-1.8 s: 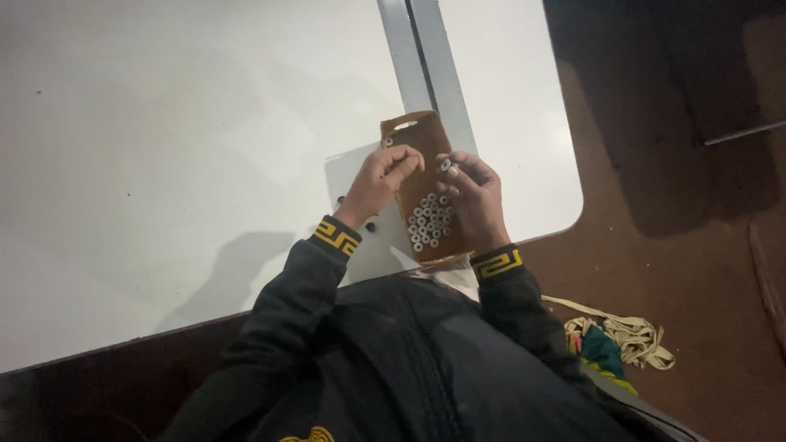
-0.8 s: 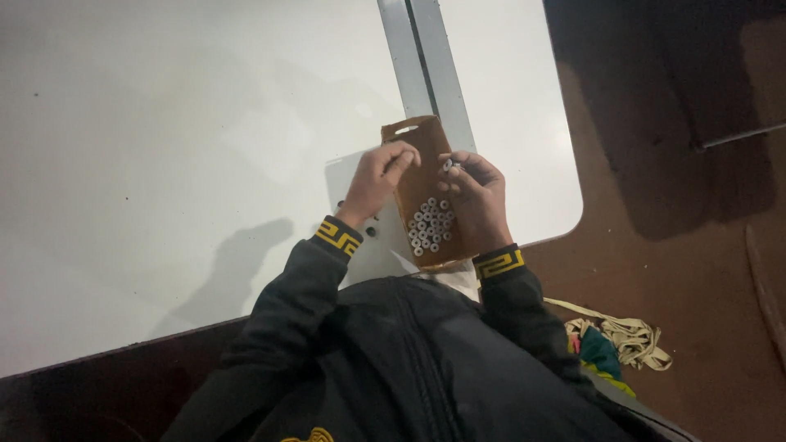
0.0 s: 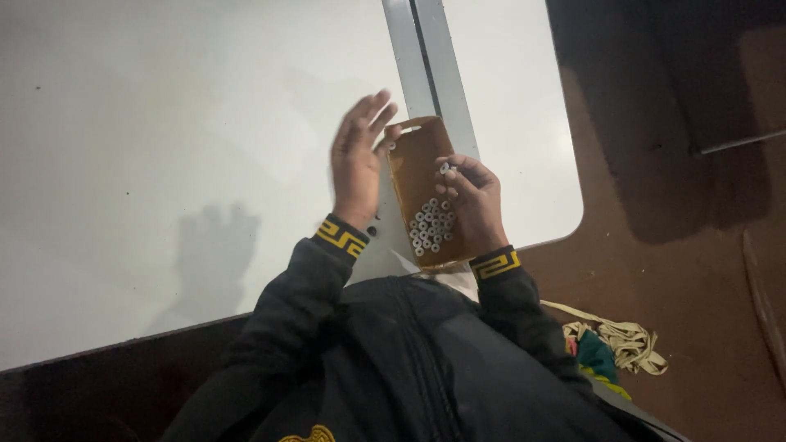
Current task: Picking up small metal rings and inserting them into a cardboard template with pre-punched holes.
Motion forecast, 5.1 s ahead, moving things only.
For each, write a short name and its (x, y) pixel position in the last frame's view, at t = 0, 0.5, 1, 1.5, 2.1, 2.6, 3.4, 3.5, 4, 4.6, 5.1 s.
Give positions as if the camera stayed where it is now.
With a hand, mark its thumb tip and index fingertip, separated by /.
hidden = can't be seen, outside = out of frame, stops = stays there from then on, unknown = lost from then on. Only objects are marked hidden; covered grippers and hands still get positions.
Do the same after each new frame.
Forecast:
silver metal bobbin: (446, 168) (452, 166) (455, 165) (450, 166) (456, 165) (451, 168) (460, 165) (464, 165) (445, 167) (459, 165) (446, 167)
left hand: (362, 116)/(373, 93) (426, 159)/(433, 172) (330, 111)/(343, 106) (442, 171)/(440, 138) (360, 118)/(374, 124) (347, 113)/(367, 103) (356, 125)/(368, 133) (335, 118)/(342, 123) (412, 149)/(406, 127) (354, 145)/(356, 140) (361, 125)/(365, 115)
right hand: (445, 173)/(449, 161) (448, 170)/(453, 158) (451, 169)/(457, 158) (443, 168)/(448, 155) (452, 168)/(459, 157) (448, 172)/(452, 161) (456, 168)/(461, 156) (462, 166)/(467, 154) (437, 171)/(442, 158) (450, 172)/(456, 157) (437, 174)/(443, 159)

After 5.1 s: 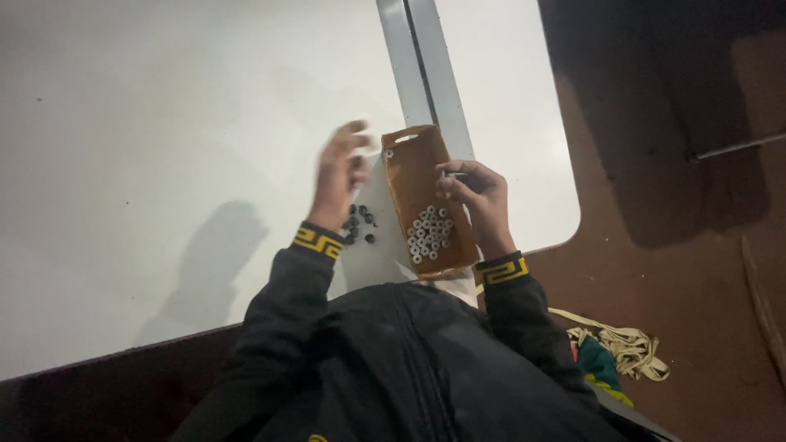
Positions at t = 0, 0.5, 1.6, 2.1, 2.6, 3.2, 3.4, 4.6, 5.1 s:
silver metal bobbin: (445, 174) (458, 174) (453, 175) (465, 170) (444, 167) (447, 166) (447, 167) (454, 164) (464, 163)
left hand: (359, 133)/(364, 122) (399, 165)/(404, 182) (407, 168)/(407, 188) (303, 153)/(314, 151) (423, 170)/(432, 163) (425, 178)/(436, 165) (427, 179)/(437, 164) (437, 175)/(438, 147) (417, 160)/(431, 170)
right hand: (435, 181)/(441, 167) (450, 180)/(456, 166) (445, 181)/(450, 168) (462, 173)/(467, 161) (438, 174)/(444, 162) (437, 172)/(443, 155) (439, 172)/(445, 154) (451, 172)/(456, 152) (463, 167)/(464, 158)

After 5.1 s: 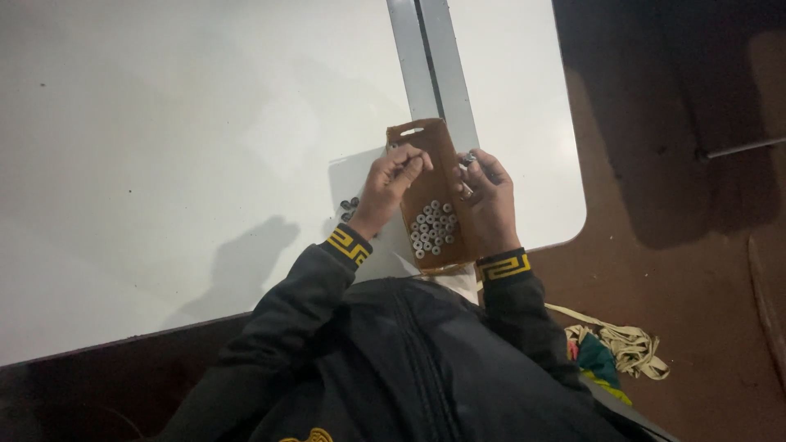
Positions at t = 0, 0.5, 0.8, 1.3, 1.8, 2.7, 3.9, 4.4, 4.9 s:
left hand: (420, 155)/(434, 166) (448, 178)/(456, 173) (438, 160)/(453, 159) (442, 166)/(459, 160) (445, 181)/(463, 185) (425, 162)/(432, 182) (441, 163)/(455, 154) (436, 169)/(451, 160) (421, 152)/(436, 133)

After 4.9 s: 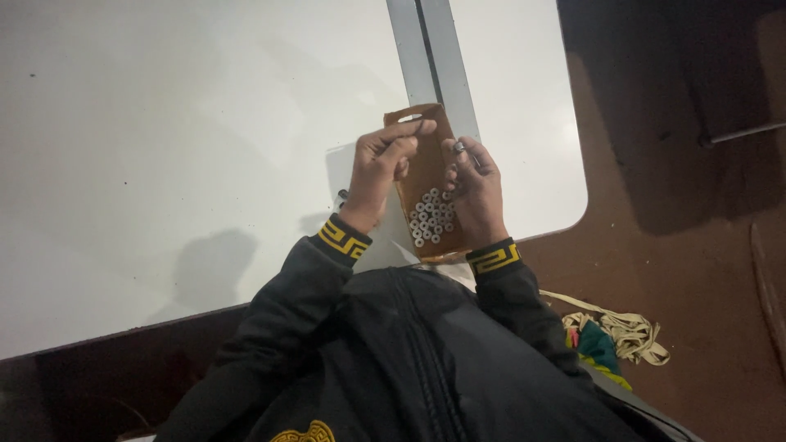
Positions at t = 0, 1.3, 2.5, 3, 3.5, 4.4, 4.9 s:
silver metal bobbin: (458, 147) (457, 142) (471, 138) (453, 143) (483, 135) (435, 151) (444, 151)
left hand: (419, 138)/(433, 118) (444, 158)/(446, 143) (307, 129)/(306, 112) (420, 157)/(435, 120) (425, 170)/(434, 170) (422, 186)/(417, 195) (403, 191)/(403, 199)
right hand: (458, 153)/(460, 141) (456, 146)/(459, 134) (469, 142)/(474, 132) (448, 146)/(453, 130) (488, 132)/(485, 128) (435, 150)/(434, 141) (445, 157)/(443, 146)

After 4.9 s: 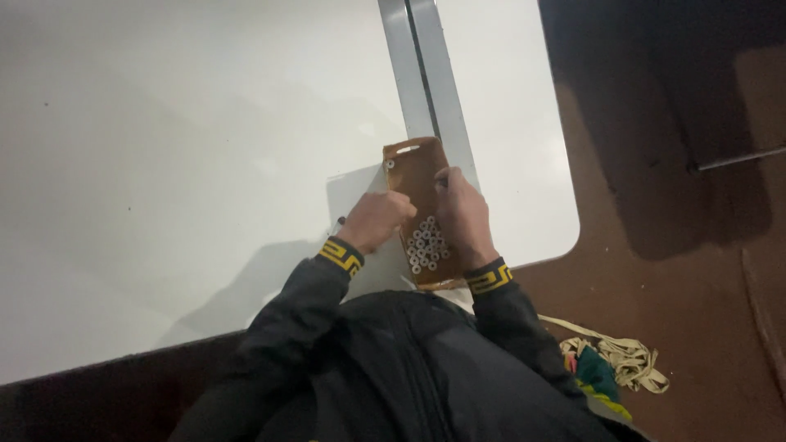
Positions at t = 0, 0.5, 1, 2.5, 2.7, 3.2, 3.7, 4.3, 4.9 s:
silver metal bobbin: (440, 182) (410, 179) (398, 178) (399, 166) stops
tangle of black thread: hidden (386, 206) (379, 209) (392, 204) (390, 206) (395, 216) (370, 214) (346, 204) (378, 192)
left hand: (401, 219)/(400, 226) (382, 199)/(383, 210) (377, 204)/(379, 216) (393, 200)/(391, 213) (390, 203)/(390, 214) (393, 209)/(392, 222) (371, 213)/(369, 223) (352, 227)/(363, 207) (379, 228)/(384, 179)
right hand: (441, 188)/(439, 177) (410, 185)/(413, 177) (399, 183)/(394, 176) (403, 172)/(401, 169) (404, 183)/(399, 161) (399, 185)/(399, 159) (411, 194)/(400, 171) (418, 201)/(411, 182) (379, 197)/(380, 186)

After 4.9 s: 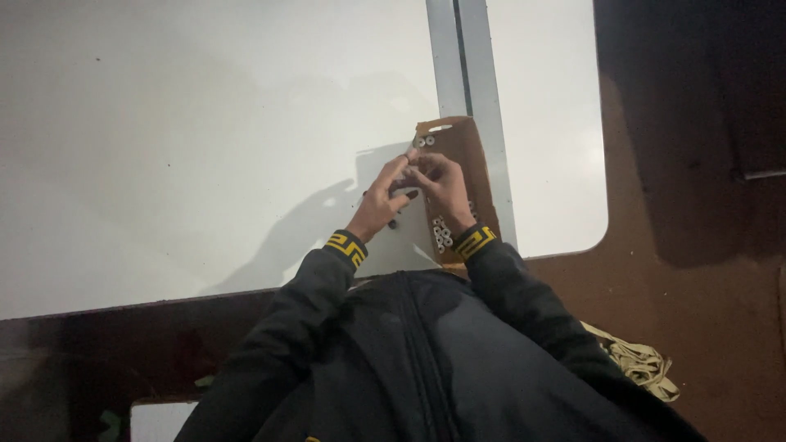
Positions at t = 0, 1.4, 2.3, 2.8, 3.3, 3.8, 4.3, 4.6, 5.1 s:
tangle of black thread: (407, 163) (424, 136) (373, 135) (369, 142) stops
bobbin wound with black thread: hidden hidden hidden hidden hidden (413, 175) (433, 168) stops
left hand: (404, 200)/(413, 152) (395, 159)/(396, 147) (373, 167)/(382, 162) (378, 196)/(384, 187) (381, 202)/(386, 186) (426, 180)/(420, 168) (432, 174)/(433, 162) (428, 165)/(432, 161) (421, 178)/(434, 134)
right hand: (406, 169)/(409, 159) (446, 132)/(440, 138) (420, 160)/(416, 154) (422, 170)/(419, 167) (429, 178)/(425, 172) (430, 175)/(422, 164) (443, 172)/(436, 160) (444, 168)/(437, 159) (438, 167)/(435, 160)

